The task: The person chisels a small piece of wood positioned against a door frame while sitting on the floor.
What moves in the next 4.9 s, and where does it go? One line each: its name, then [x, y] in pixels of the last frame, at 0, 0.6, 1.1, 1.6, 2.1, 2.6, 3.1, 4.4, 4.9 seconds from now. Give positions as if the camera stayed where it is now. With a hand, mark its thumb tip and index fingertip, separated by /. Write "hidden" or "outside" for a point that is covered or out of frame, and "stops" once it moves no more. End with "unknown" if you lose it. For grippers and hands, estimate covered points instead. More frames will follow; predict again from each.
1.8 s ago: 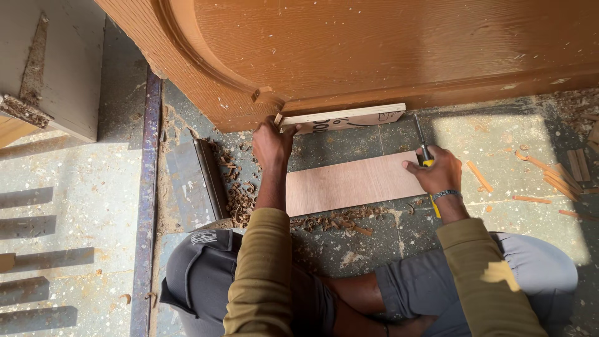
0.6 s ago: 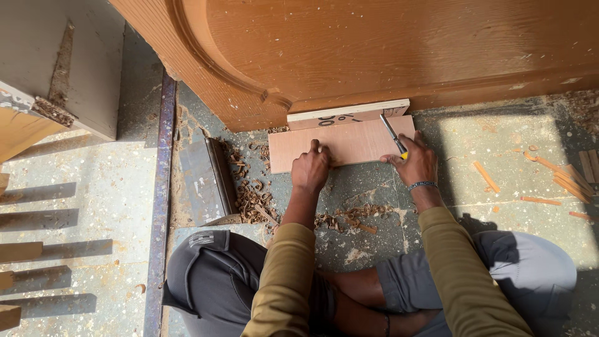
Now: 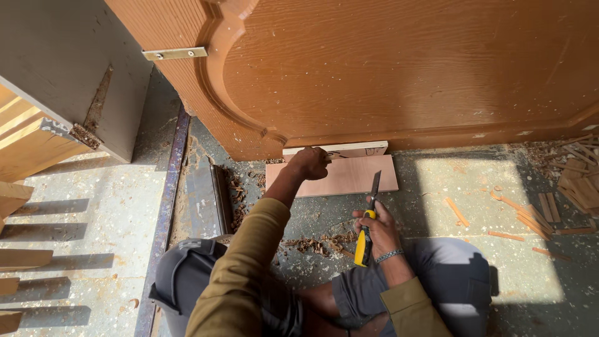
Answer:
yellow-handled chisel: [369, 215] [377, 225] [368, 223] [369, 225] [368, 223] [369, 225] [380, 217] [370, 222] [360, 202]
small dark wooden strip: hidden [322, 173] [330, 193] [330, 193] [330, 193] [330, 193] [334, 190] [331, 183] [330, 183]
small light wooden stick: [332, 155] hidden hidden [320, 176] stops
left hand: [326, 167]/[322, 164] [312, 181]/[320, 170] [325, 176]/[331, 171] [322, 188]/[321, 175] [331, 185]/[321, 180] [314, 200]/[315, 195] [322, 197]/[320, 190] [333, 195]/[316, 186] [328, 198]/[313, 174]
right hand: [360, 218]/[366, 195] [368, 229]/[374, 209] [361, 229]/[363, 208] [362, 228]/[364, 207] [361, 226]/[363, 207] [364, 228]/[364, 208] [375, 226]/[376, 205] [363, 229]/[364, 218] [344, 206]/[359, 186]

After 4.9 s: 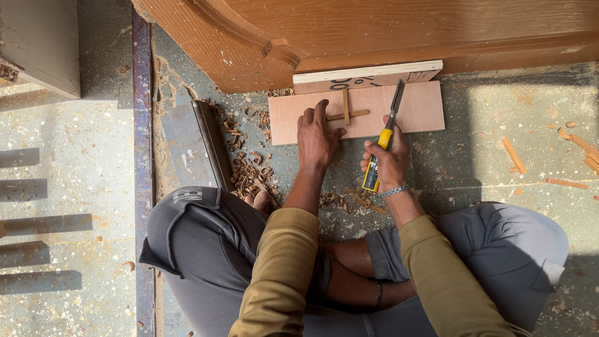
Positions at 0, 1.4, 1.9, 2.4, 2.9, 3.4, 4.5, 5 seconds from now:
yellow-handled chisel: [385, 138] [431, 156] [423, 155] [414, 155] [414, 156] [414, 156] [414, 154] [413, 147]
small light wooden stick: [346, 107] [357, 96] [359, 95] [350, 111] [345, 105] [344, 107] [337, 97] [344, 100]
left hand: [343, 133]/[325, 101] [344, 109]/[345, 106] [348, 116]/[351, 105] [348, 124]/[344, 118] [346, 120]/[333, 117] [345, 128]/[336, 116] [339, 94]/[335, 94] [354, 88]/[346, 89]
right hand: [365, 144]/[383, 117] [408, 167]/[431, 128] [403, 164]/[415, 138] [398, 164]/[410, 141] [398, 165]/[410, 142] [399, 165]/[410, 142] [401, 166]/[412, 143] [380, 142]/[390, 123]

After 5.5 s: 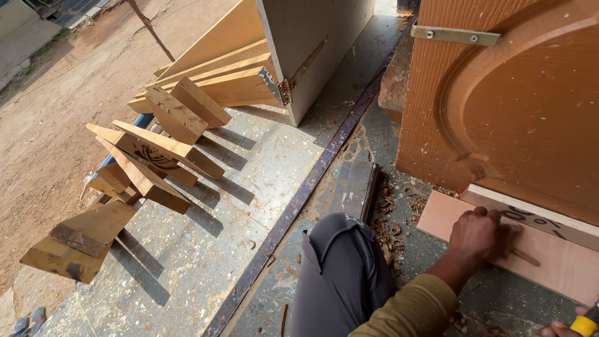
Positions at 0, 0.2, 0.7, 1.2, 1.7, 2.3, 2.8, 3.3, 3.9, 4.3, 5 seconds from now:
yellow-handled chisel: [585, 325] [571, 327] [570, 317] [517, 329] [513, 329] [503, 311] [505, 300] [504, 293] [502, 296] [556, 303] [530, 327]
small dark wooden strip: [521, 255] [521, 255] [520, 254] [521, 256] [520, 256] [520, 256] [520, 256] [517, 256] [517, 256] [515, 256] [508, 252]
left hand: [517, 227]/[498, 216] [487, 225]/[478, 220] [507, 269]/[492, 232] [511, 271]/[492, 229] [503, 270]/[491, 225] [498, 271]/[489, 223] [500, 269]/[488, 218] [500, 270]/[487, 220] [497, 269]/[487, 219] [505, 268]/[492, 226] [518, 271]/[491, 231]
right hand: [550, 314]/[573, 298] [548, 334]/[573, 309] outside/[593, 311] outside/[519, 329] outside/[523, 327] [501, 325]/[520, 304] [501, 311]/[517, 292] [504, 306]/[516, 288] [504, 301]/[517, 283] [568, 314]/[565, 293] outside/[539, 323]

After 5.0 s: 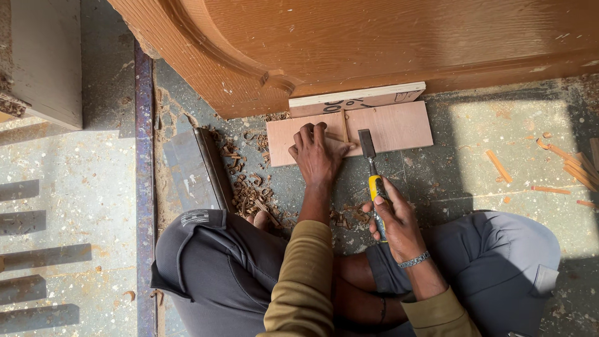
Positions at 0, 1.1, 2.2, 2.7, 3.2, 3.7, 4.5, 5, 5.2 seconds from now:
yellow-handled chisel: [375, 184] [366, 198] [355, 177] [352, 156] [366, 155] [378, 175] [359, 187] [358, 180] [353, 156]
left hand: [353, 147]/[324, 126] [348, 155]/[315, 117] [342, 149]/[311, 108] [342, 150]/[311, 107] [350, 150]/[311, 110] [343, 135]/[331, 133] [343, 152]/[320, 119] stops
right hand: [376, 199]/[379, 176] [374, 207]/[372, 188] [356, 182]/[357, 162] [354, 167]/[357, 145] [373, 159]/[369, 142] [385, 184]/[384, 164] [361, 200]/[364, 177] [358, 183]/[359, 160] [353, 167]/[356, 145]

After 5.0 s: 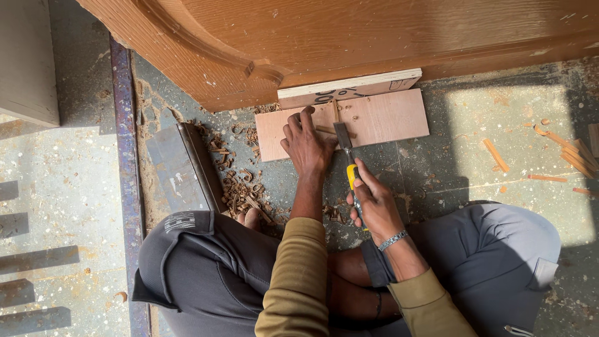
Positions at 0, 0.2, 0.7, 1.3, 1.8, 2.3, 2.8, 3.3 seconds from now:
yellow-handled chisel: [352, 173] [347, 148] [378, 175] [367, 181] [364, 185] [358, 177] [353, 168] [351, 155]
left hand: [337, 142]/[311, 111] [338, 141]/[312, 110] [334, 127]/[325, 123] [346, 140]/[313, 119] [345, 142]/[310, 112] stops
right hand: [352, 176]/[353, 152] [347, 160]/[350, 136] [382, 182]/[382, 160] [371, 191]/[370, 169] [368, 198]/[369, 172] [361, 191]/[362, 166] [356, 181]/[357, 156] [351, 168]/[354, 142]

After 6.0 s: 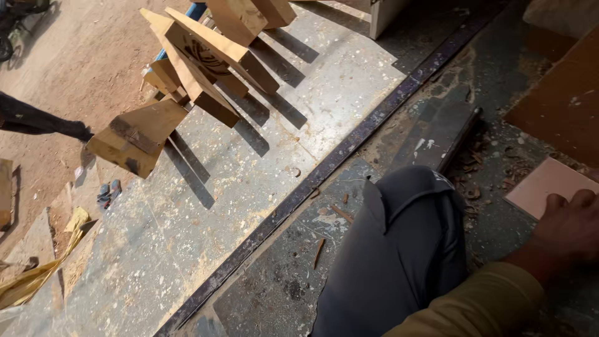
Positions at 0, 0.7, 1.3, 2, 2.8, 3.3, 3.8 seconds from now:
yellow-handled chisel: hidden [584, 333] [582, 320] [590, 315] [583, 323] [590, 304] outside
right hand: outside outside [569, 323]/outside [587, 313]/outside [569, 331]/outside [586, 302]/outside outside

